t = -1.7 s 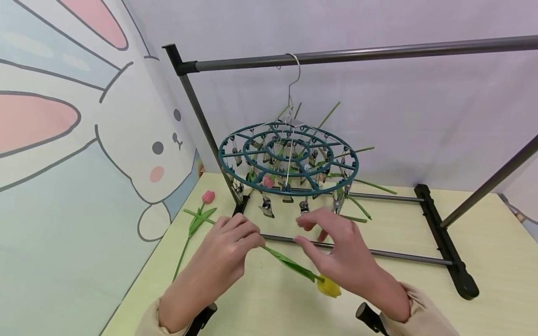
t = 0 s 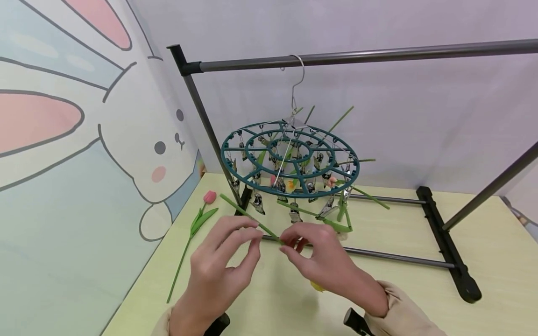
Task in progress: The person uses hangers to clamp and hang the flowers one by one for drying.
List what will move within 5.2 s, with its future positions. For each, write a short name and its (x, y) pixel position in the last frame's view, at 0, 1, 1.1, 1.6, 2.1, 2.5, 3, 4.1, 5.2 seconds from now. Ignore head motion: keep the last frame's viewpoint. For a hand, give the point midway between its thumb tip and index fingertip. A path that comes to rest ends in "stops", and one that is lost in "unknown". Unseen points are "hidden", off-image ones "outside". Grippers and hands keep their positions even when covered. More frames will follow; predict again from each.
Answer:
yellow tulip: (276, 238) (272, 235) (272, 235) (270, 235) (264, 234) (260, 233) (259, 233) (266, 233) (281, 224)
left hand: (260, 241) (265, 233) (266, 234) (270, 235) (263, 232) (260, 230) (258, 231) (264, 230) (281, 222)
right hand: (279, 251) (276, 250) (276, 250) (279, 245) (294, 225) (299, 226) (299, 221) (314, 218) (322, 221)

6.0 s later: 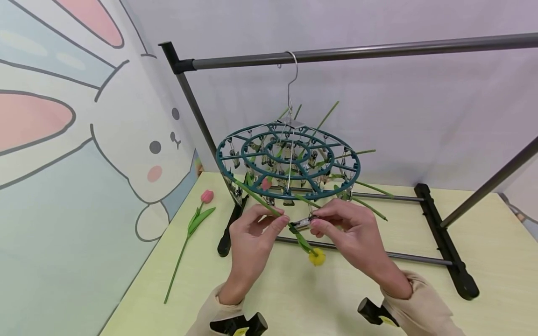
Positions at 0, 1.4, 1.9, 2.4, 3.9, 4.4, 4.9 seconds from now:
yellow tulip: (286, 221) (313, 223) (328, 218) (365, 204) stops
left hand: (286, 220) (275, 229) (258, 230) (238, 228) (192, 229) (182, 236) (182, 245)
right hand: (314, 223) (334, 208) (348, 203) (338, 229) (305, 210) (311, 208) (314, 208)

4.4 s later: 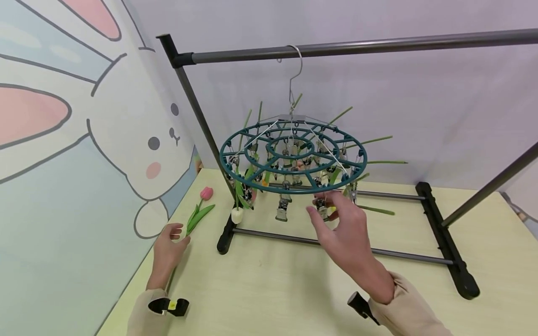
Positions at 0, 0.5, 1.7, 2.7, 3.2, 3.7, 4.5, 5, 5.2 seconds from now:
pink tulip: (186, 236) (186, 237) (180, 234) (169, 228) (167, 230) (163, 236) (174, 243) (189, 244) (196, 245)
left hand: (181, 234) (181, 243) (174, 239) (165, 231) (164, 233) (161, 241) (175, 249) (187, 252) (193, 252)
right hand: (312, 207) (315, 207) (323, 206) (325, 206) (324, 205) (323, 206) (322, 207) (327, 205) (330, 203)

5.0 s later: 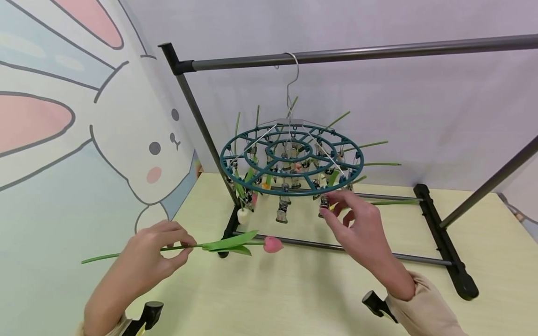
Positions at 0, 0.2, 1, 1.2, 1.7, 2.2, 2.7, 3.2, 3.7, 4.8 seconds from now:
pink tulip: (190, 246) (197, 247) (231, 252) (239, 253) (257, 252) (269, 252) (273, 249) (271, 234) (269, 226) (265, 222)
left hand: (188, 254) (194, 255) (230, 260) (238, 261) (257, 260) (261, 255) (274, 255) (270, 246) (260, 234) (264, 220)
right hand: (325, 207) (328, 205) (325, 211) (322, 215) (294, 239) (272, 254) (275, 258) (278, 247) (280, 245) (300, 220)

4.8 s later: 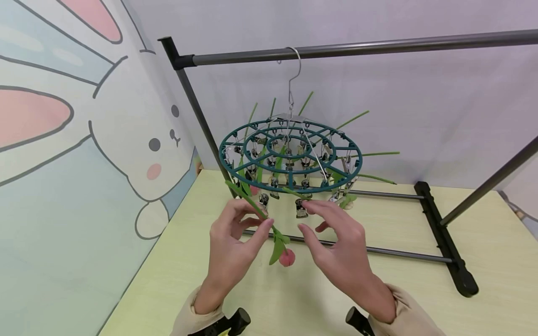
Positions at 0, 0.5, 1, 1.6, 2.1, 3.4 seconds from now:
pink tulip: (266, 219) (267, 220) (270, 216) (285, 213) (287, 211) (292, 214)
left hand: (265, 218) (266, 217) (269, 216) (284, 212) (285, 206) (291, 213)
right hand: (301, 218) (308, 214) (312, 208) (320, 211) (327, 214) (320, 212)

